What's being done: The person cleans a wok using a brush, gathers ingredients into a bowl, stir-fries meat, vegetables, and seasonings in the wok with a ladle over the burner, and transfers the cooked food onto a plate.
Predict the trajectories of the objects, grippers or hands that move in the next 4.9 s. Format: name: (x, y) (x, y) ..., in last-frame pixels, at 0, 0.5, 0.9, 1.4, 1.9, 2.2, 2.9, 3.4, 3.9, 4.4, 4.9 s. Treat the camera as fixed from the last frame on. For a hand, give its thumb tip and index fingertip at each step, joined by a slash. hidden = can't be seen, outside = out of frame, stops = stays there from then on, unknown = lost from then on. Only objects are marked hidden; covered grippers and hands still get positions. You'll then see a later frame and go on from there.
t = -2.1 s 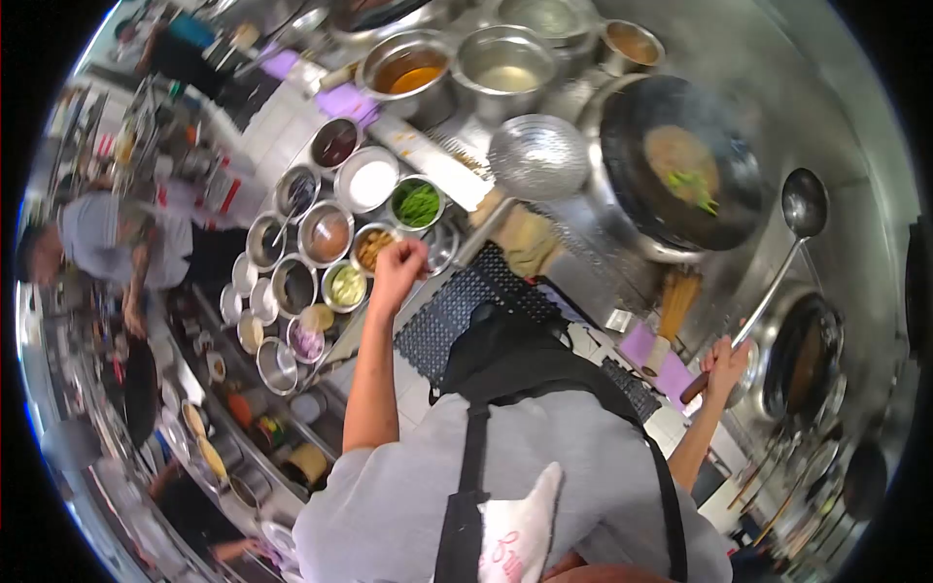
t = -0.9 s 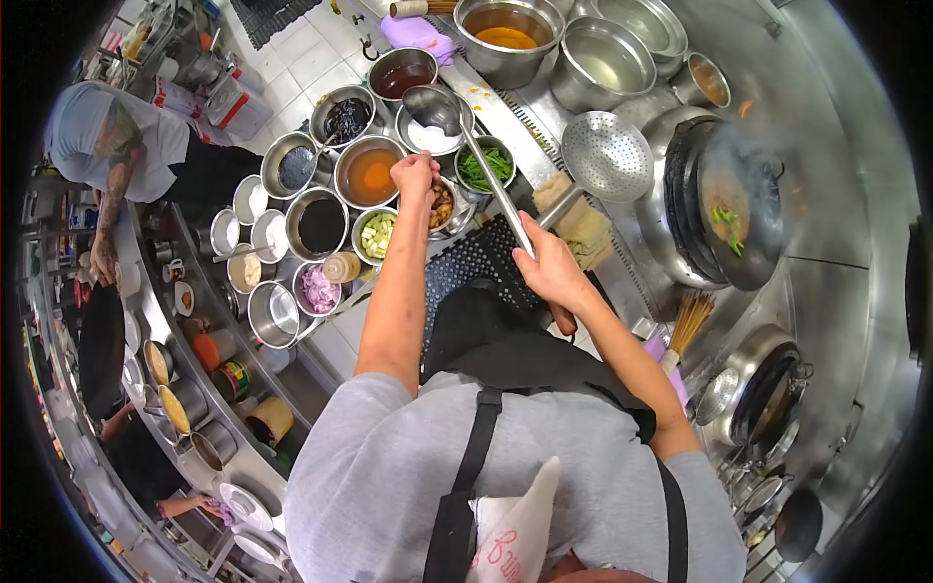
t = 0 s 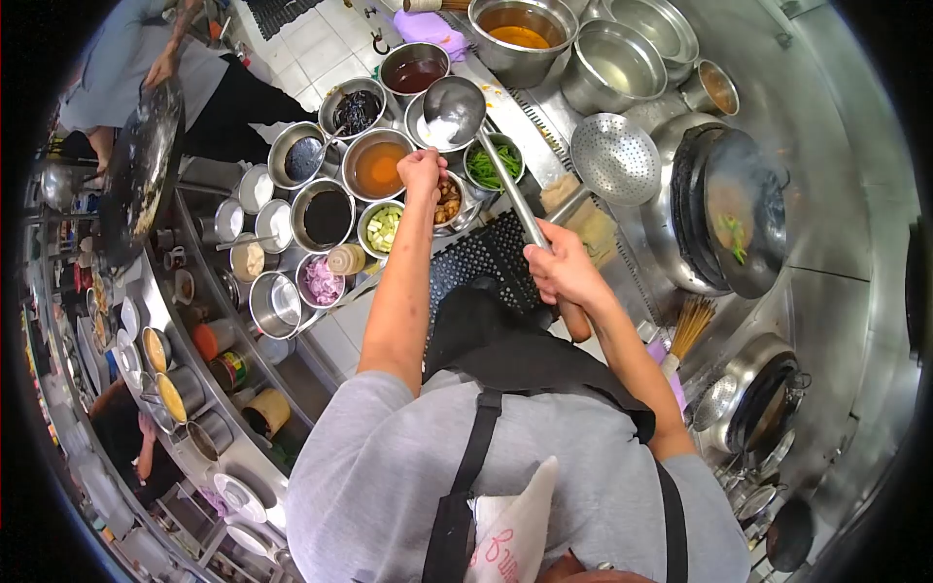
long steel ladle with wooden handle: (499, 166) (676, 229) (768, 308) (772, 295) (757, 288) (766, 285) (762, 281) (746, 307) (748, 296) (756, 278) (756, 292)
large black wok: (744, 214) (744, 214) (744, 214) (744, 214) (744, 214) (740, 227) stops
olive-green folded cloth: (595, 233) (595, 233) (603, 238) (587, 286) (702, 269) (688, 276) (672, 287) (707, 281) (692, 283) (679, 300) (677, 291)
left hand: (435, 148)/(438, 154) (554, 228)/(557, 227) (606, 259)/(616, 218) (599, 279)/(597, 271) (716, 245)/(714, 262) (702, 269)/(698, 272) (686, 278)/(682, 278) (721, 273)/(716, 278) (705, 275)/(704, 278) (693, 294)/(694, 284) (689, 285)/(689, 283)
right hand: (528, 253)/(519, 235) (693, 351)/(673, 320) (742, 372)/(741, 351) (747, 341)/(747, 329) (737, 350)/(742, 328) (735, 343)/(750, 326) (727, 340)/(747, 324) (724, 381)/(741, 357) (723, 374)/(736, 351) (729, 341)/(746, 322) (725, 357)/(741, 341)

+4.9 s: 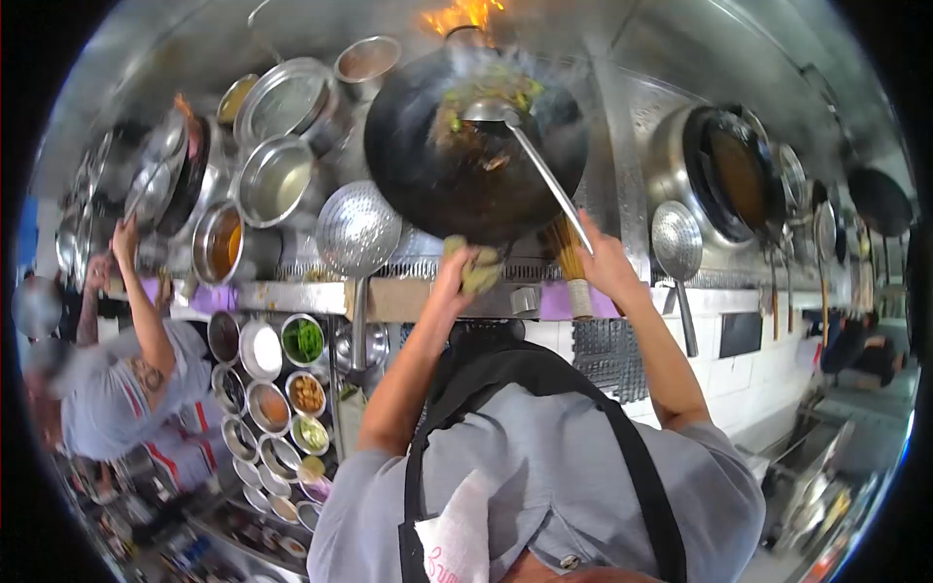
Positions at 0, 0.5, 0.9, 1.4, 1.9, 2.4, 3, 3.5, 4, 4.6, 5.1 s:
long steel ladle with wooden handle: (539, 166) (532, 195) (541, 196) (534, 180) (377, 191) (251, 272) (233, 264) (308, 192) (556, 148) (557, 173) (520, 181)
large black wok: (475, 146) (475, 136) (475, 144) (476, 155) (465, 122) (461, 119) (462, 120) (457, 121) (473, 123) (476, 159) (474, 134)
olive-green folded cloth: (477, 267) (483, 233) (481, 260) (479, 289) (477, 208) hidden hidden hidden (484, 213) (463, 298) (474, 238)
left hand: (475, 253)/(479, 246) (480, 215)/(486, 214) (474, 241)/(483, 239) (481, 269)/(486, 259) (479, 187)/(474, 191) (479, 188)/(477, 196) (483, 188)/(481, 192) (481, 193)/(478, 194) (481, 194)/(488, 194) (465, 275)/(467, 262) (470, 219)/(477, 216)
right hand: (583, 252)/(585, 216) (584, 267)/(579, 228) (597, 283)/(595, 244) (584, 271)/(588, 229) (470, 264)/(449, 245) (303, 297)/(299, 284) (263, 276)/(264, 268) (390, 230)/(371, 223) (575, 230)/(581, 196) (590, 268)/(595, 229) (563, 263)/(565, 225)

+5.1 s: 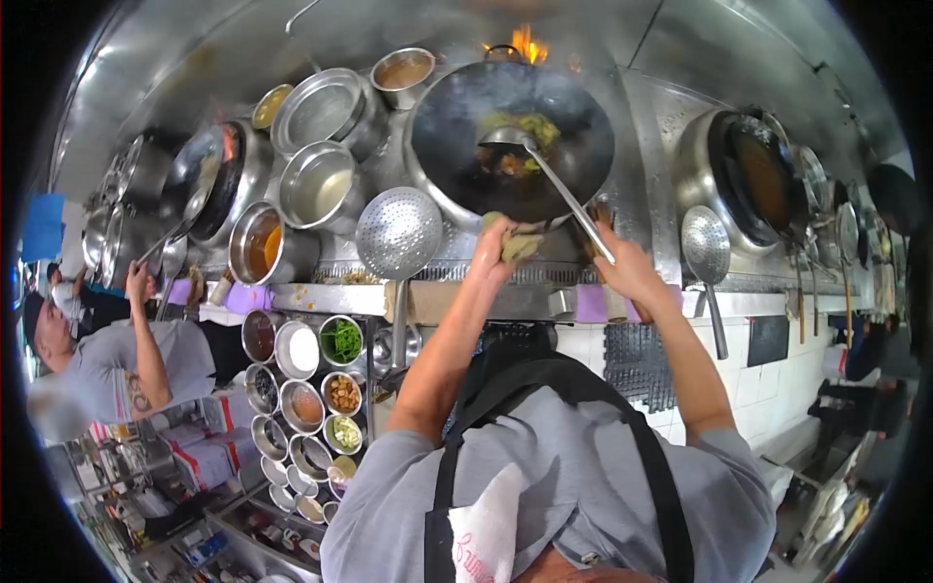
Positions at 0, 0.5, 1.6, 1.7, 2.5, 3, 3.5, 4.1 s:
long steel ladle with wooden handle: (558, 185) (577, 215) (518, 211) (516, 215) (574, 268) (543, 244) (575, 236) (605, 216)
large black wok: (512, 141) (512, 146) (499, 157) (488, 164) (497, 156) (491, 160) (497, 155) (499, 148)
olive-green folded cloth: (515, 240) (513, 243) (465, 262) (460, 273) (475, 291) (467, 276) (490, 268) (480, 269)
left hand: (510, 223)/(517, 220) (512, 223)/(520, 223) (469, 252)/(470, 239) (464, 252)/(470, 246) (472, 280)/(461, 258) (467, 259)/(470, 254) (491, 254)/(494, 245) (485, 251)/(480, 236)
right hand: (601, 264)/(601, 227) (634, 297)/(626, 258) (521, 252)/(518, 262) (540, 249)/(530, 255) (608, 320)/(584, 312) (583, 307)/(560, 295) (615, 298)/(594, 287) (628, 273)/(618, 266)

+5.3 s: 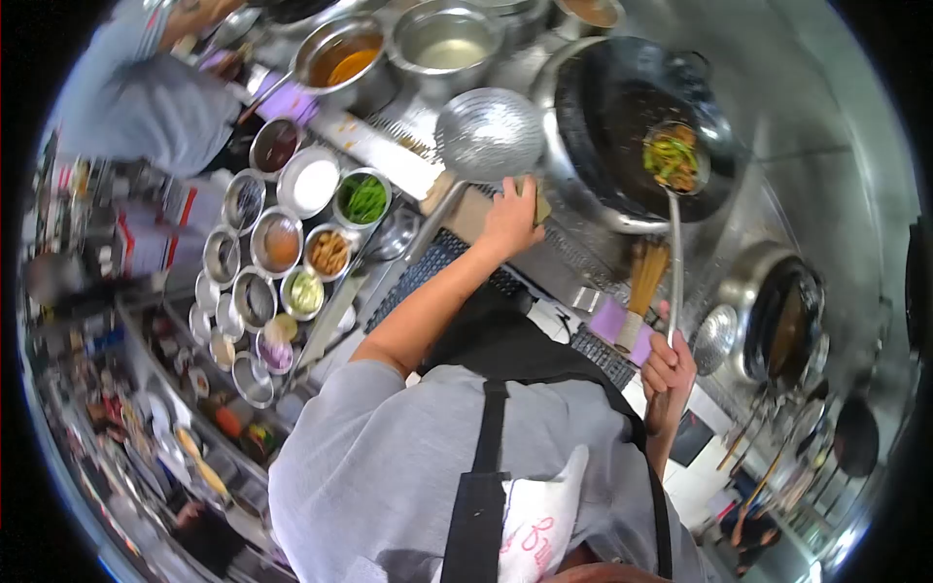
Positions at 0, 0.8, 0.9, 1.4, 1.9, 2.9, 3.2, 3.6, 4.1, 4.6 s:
long steel ladle with wooden handle: (676, 248) (440, 339) (413, 394) (354, 525) (339, 559) (326, 567) (326, 561) (318, 575) (310, 577) (309, 571)
olive-green folded cloth: (536, 204) (485, 236) stops
round white plate with small foil cup: hidden (297, 550) (297, 550) (297, 550) (298, 549) (303, 552) (303, 552) (305, 555) (312, 562) (312, 565)
left hand: (541, 227)/(529, 182) (431, 429)/(426, 423) (450, 454)/(444, 450) (365, 551)/(365, 549) (320, 545)/(319, 544) (271, 563)/(265, 559) (325, 555)/(325, 556) (328, 558)/(324, 554) stops
right hand: (680, 331)/(664, 306) (543, 379)/(514, 372) (507, 420)/(483, 410) (413, 542)/(402, 532) outside/(379, 570) outside/(360, 575) (368, 581)/(361, 569) outside/(347, 580) (333, 580)/(329, 573) (334, 573)/(329, 566)

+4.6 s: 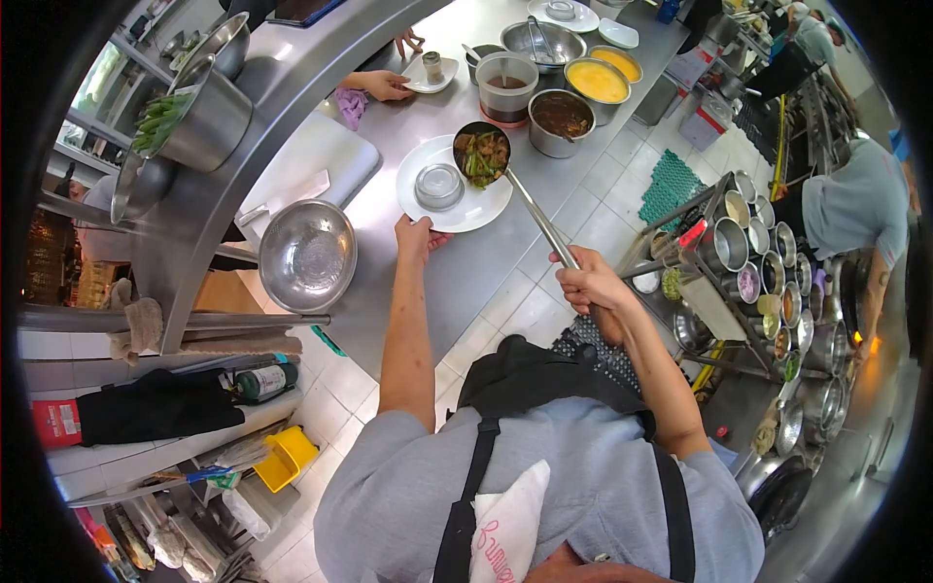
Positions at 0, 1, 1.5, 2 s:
long steel ladle with wooden handle: (534, 208) (539, 193) (543, 185) (533, 188)
left hand: (430, 222)/(430, 213) (431, 223)/(431, 215) (435, 229)/(433, 221) (469, 298)/(474, 301)
right hand: (561, 279)/(553, 263) (560, 265)/(554, 248) (562, 256)/(555, 240) (567, 265)/(555, 248)

